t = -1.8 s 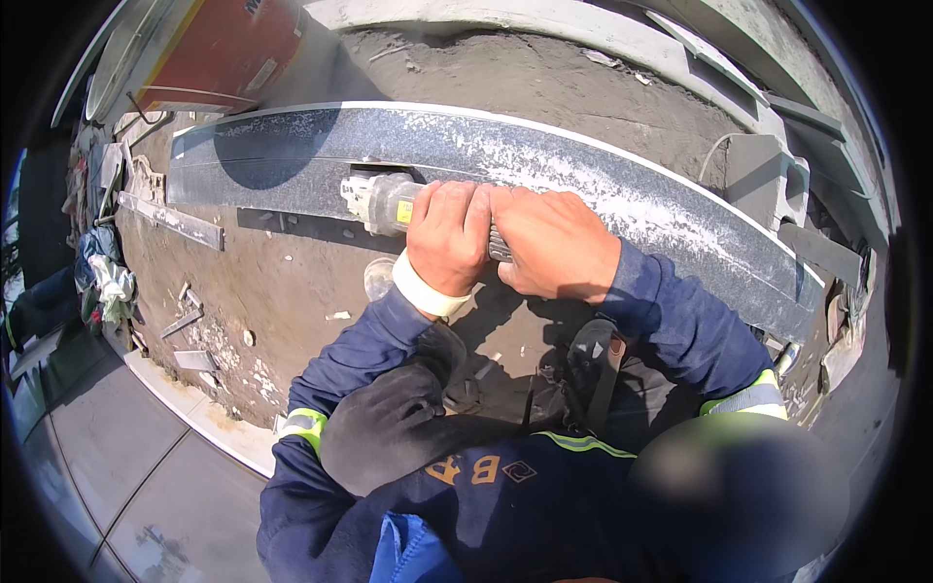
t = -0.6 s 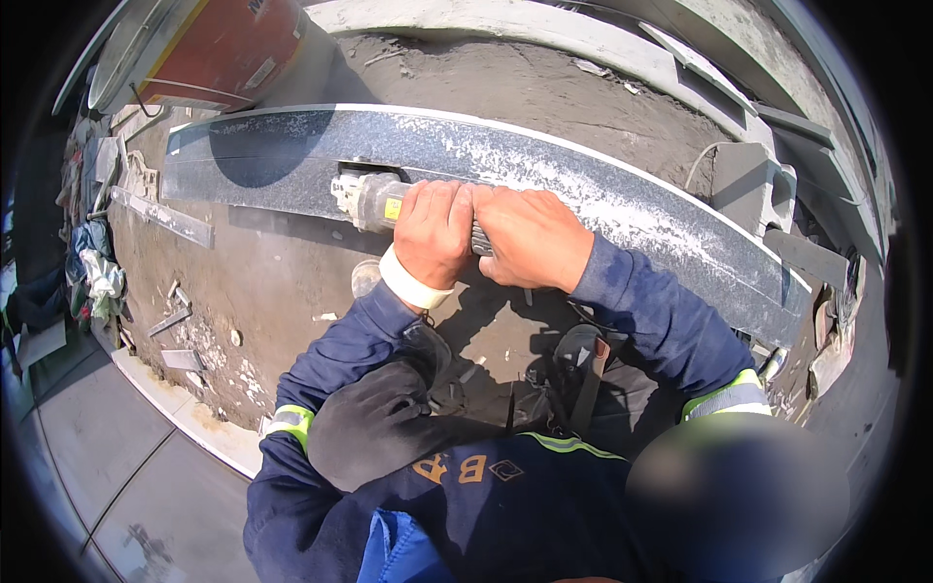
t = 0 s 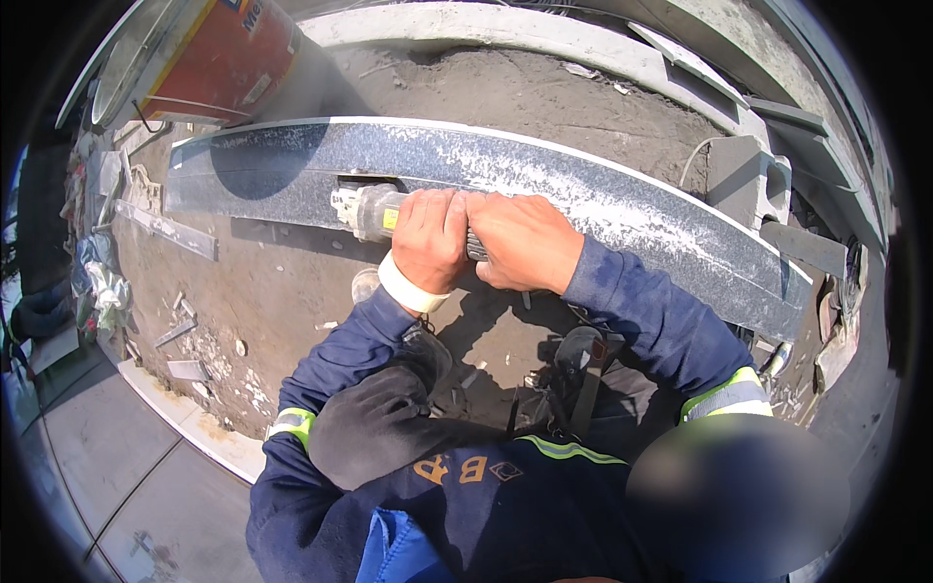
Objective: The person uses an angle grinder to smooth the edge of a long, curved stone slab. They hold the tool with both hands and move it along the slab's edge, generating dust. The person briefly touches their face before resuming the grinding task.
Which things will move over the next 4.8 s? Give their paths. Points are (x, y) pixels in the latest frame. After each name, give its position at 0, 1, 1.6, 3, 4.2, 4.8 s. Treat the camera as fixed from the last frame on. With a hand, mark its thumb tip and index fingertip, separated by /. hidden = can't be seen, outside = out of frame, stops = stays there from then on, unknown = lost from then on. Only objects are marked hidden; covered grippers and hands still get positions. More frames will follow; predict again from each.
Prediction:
gray angle grinder: (389, 214) (414, 223) (414, 223) (419, 223) (429, 227) (433, 226)
left hand: (470, 224)/(462, 194) (493, 235)/(491, 205) (496, 238)/(493, 204) (500, 242)/(497, 205) (515, 252)/(507, 210) (508, 238)/(510, 213)
right hand: (497, 255)/(490, 225) (522, 277)/(515, 230) (521, 277)/(515, 231) (525, 278)/(519, 233) (537, 284)/(533, 240) (541, 278)/(535, 240)

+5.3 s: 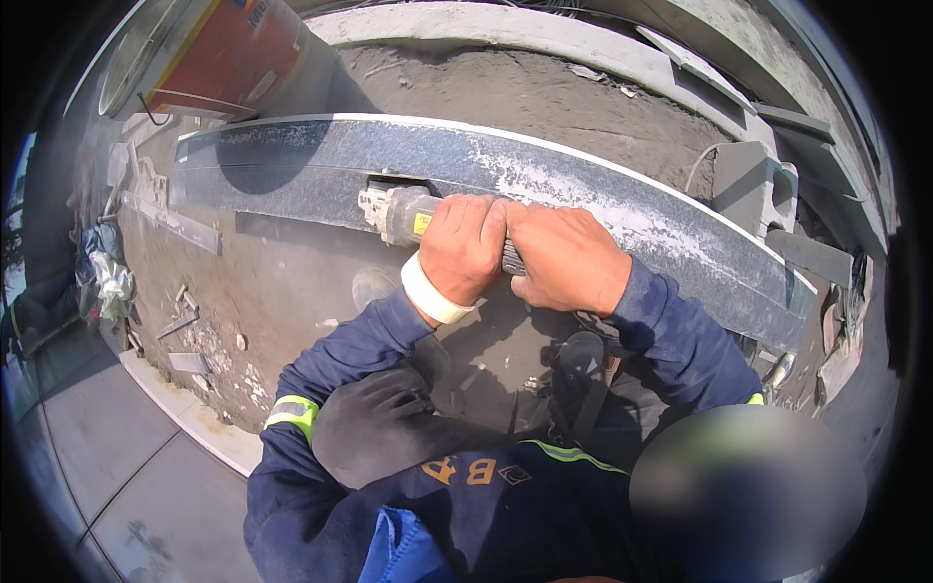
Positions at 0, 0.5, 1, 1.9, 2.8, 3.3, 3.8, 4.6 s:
gray angle grinder: (420, 219) (418, 214) (430, 218) (429, 218) (452, 224) (455, 227) (444, 222) (468, 229)
left hand: (505, 236)/(505, 205) (495, 231)/(497, 199) (508, 235)/(510, 204) (506, 232)/(510, 203) (526, 240)/(532, 212) (531, 250)/(536, 214) (520, 239)/(526, 209) (542, 253)/(549, 217)
right hand: (532, 268)/(530, 238) (527, 263)/(523, 233) (537, 276)/(533, 233) (540, 270)/(535, 234) (554, 284)/(551, 237) (560, 288)/(556, 242) (549, 279)/(546, 237) (573, 290)/(570, 247)

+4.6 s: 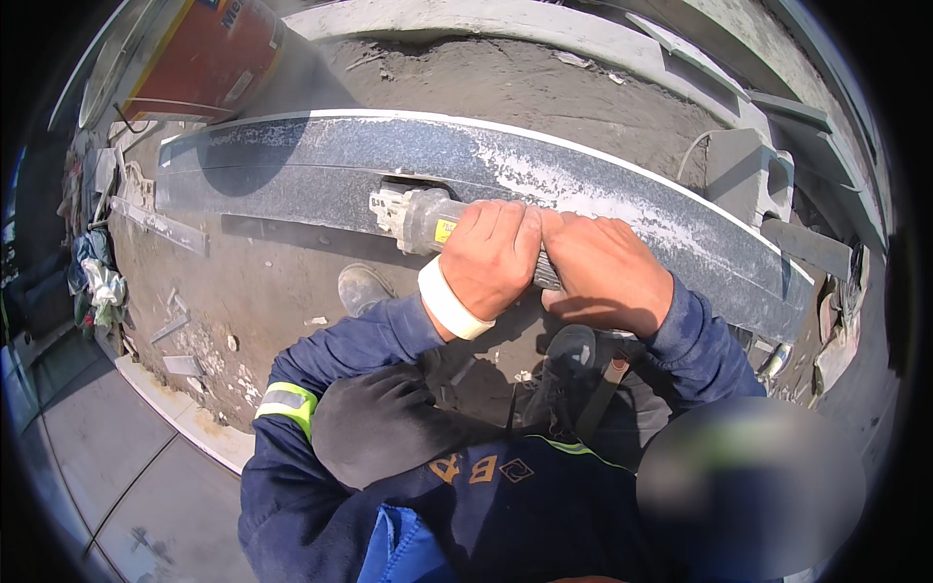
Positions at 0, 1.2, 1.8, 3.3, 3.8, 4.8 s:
left hand: (522, 248)/(527, 211) (517, 236)/(519, 209) (508, 232)/(511, 203) (534, 245)/(539, 216) (526, 240)/(530, 212) (538, 239)/(539, 218)
right hand: (555, 286)/(551, 240) (551, 276)/(546, 235) (545, 268)/(540, 232) (570, 289)/(568, 241) (559, 278)/(556, 236) (570, 275)/(568, 237)

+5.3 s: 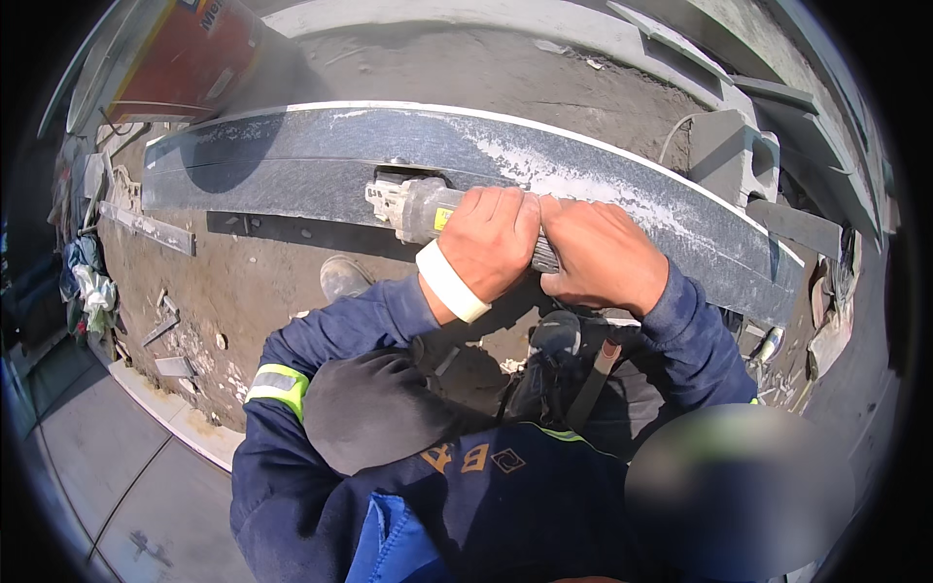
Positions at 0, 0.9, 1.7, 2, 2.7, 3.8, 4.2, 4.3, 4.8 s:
left hand: (523, 230)/(525, 206) (506, 219)/(510, 193) (505, 221)/(510, 195) (530, 234)/(535, 209) (536, 233)/(541, 210) (533, 230)/(540, 205) (531, 226)/(533, 210) (527, 223)/(527, 206) (536, 230)/(540, 208)
right hand: (557, 266)/(551, 224) (542, 256)/(535, 218) (544, 254)/(536, 215) (567, 267)/(561, 227) (572, 270)/(568, 231) (570, 269)/(569, 228) (564, 262)/(561, 224) (561, 260)/(556, 222) (570, 265)/(571, 224)

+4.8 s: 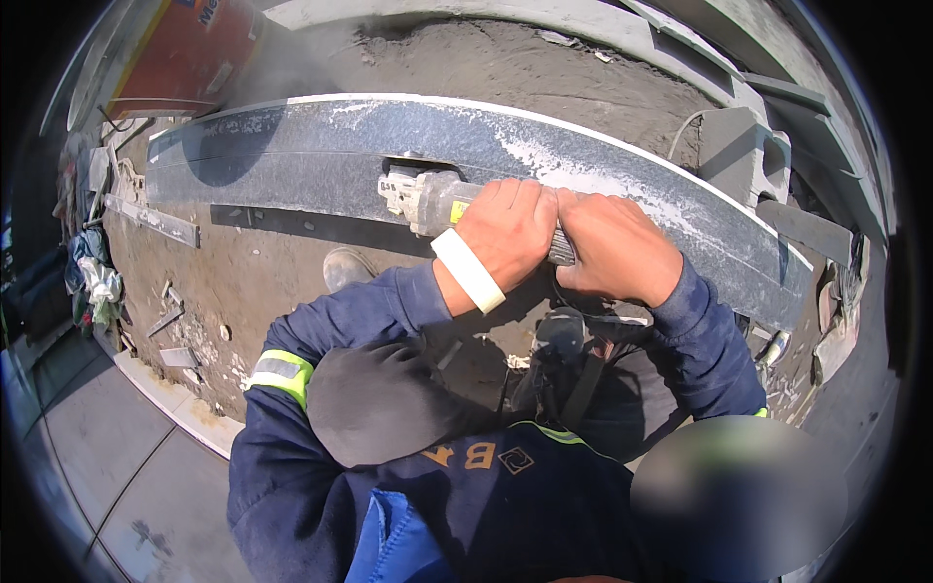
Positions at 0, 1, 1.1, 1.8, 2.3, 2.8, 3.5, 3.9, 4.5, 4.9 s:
gray angle grinder: (458, 208) (505, 210) (504, 209) (490, 199) (502, 205) (497, 214) (487, 219) (471, 212) (471, 210) (481, 214)
left hand: (538, 225)/(542, 203) (576, 238)/(572, 220) (576, 237)/(571, 220) (564, 226)/(560, 208) (574, 234)/(570, 217) (571, 236)/(575, 214) (570, 238)/(573, 221) (552, 228)/(557, 205) (545, 233)/(559, 201) (560, 230)/(566, 210)
right hand: (573, 262)/(575, 220) (597, 273)/(593, 228) (604, 274)/(600, 230) (590, 260)/(587, 217) (599, 268)/(597, 225) (602, 276)/(602, 230) (600, 279)/(602, 234) (589, 269)/(585, 229) (585, 267)/(584, 230) (595, 272)/(594, 237)

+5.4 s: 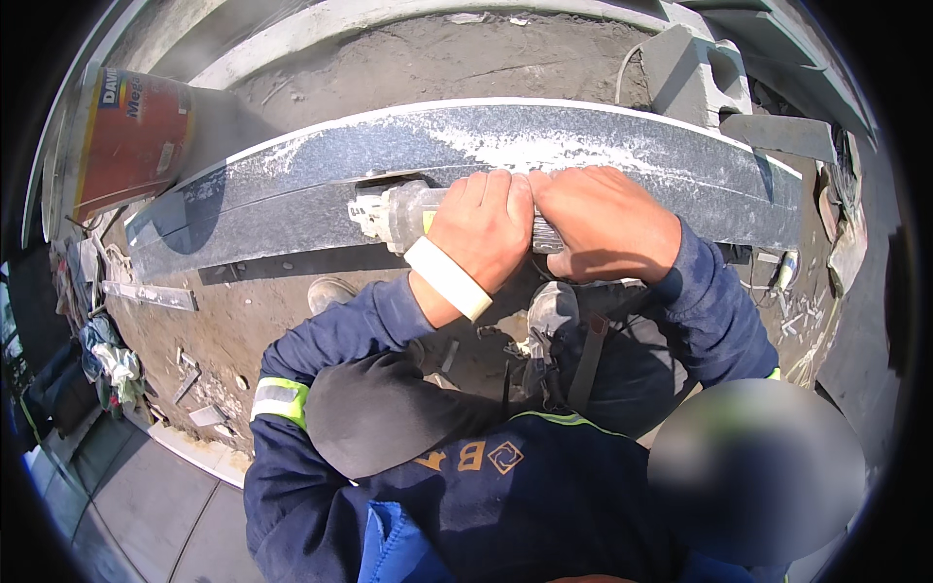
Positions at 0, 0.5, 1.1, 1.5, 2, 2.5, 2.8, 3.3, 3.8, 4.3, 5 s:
gray angle grinder: (427, 217) (422, 219) (432, 218) (416, 215) (430, 216) (447, 218) (425, 214) (439, 214) (328, 213) (283, 149) (243, 491)
left hand: (515, 211)/(514, 193) (509, 210)/(508, 193) (521, 210)/(519, 196) (503, 205)/(500, 188) (517, 208)/(514, 199) (536, 213)/(533, 204) (511, 203)/(509, 192) (521, 211)/(519, 188) (411, 204)/(405, 187) (356, 162)/(356, 142) (435, 578)/(460, 557)
right hand: (562, 249)/(545, 204) (555, 242)/(546, 206) (566, 248)/(556, 207) (549, 235)/(539, 203) (563, 243)/(550, 207) (576, 253)/(567, 211) (555, 241)/(550, 198) (566, 241)/(552, 195) (451, 236)/(437, 188) (389, 225)/(405, 162) outside/(507, 569)

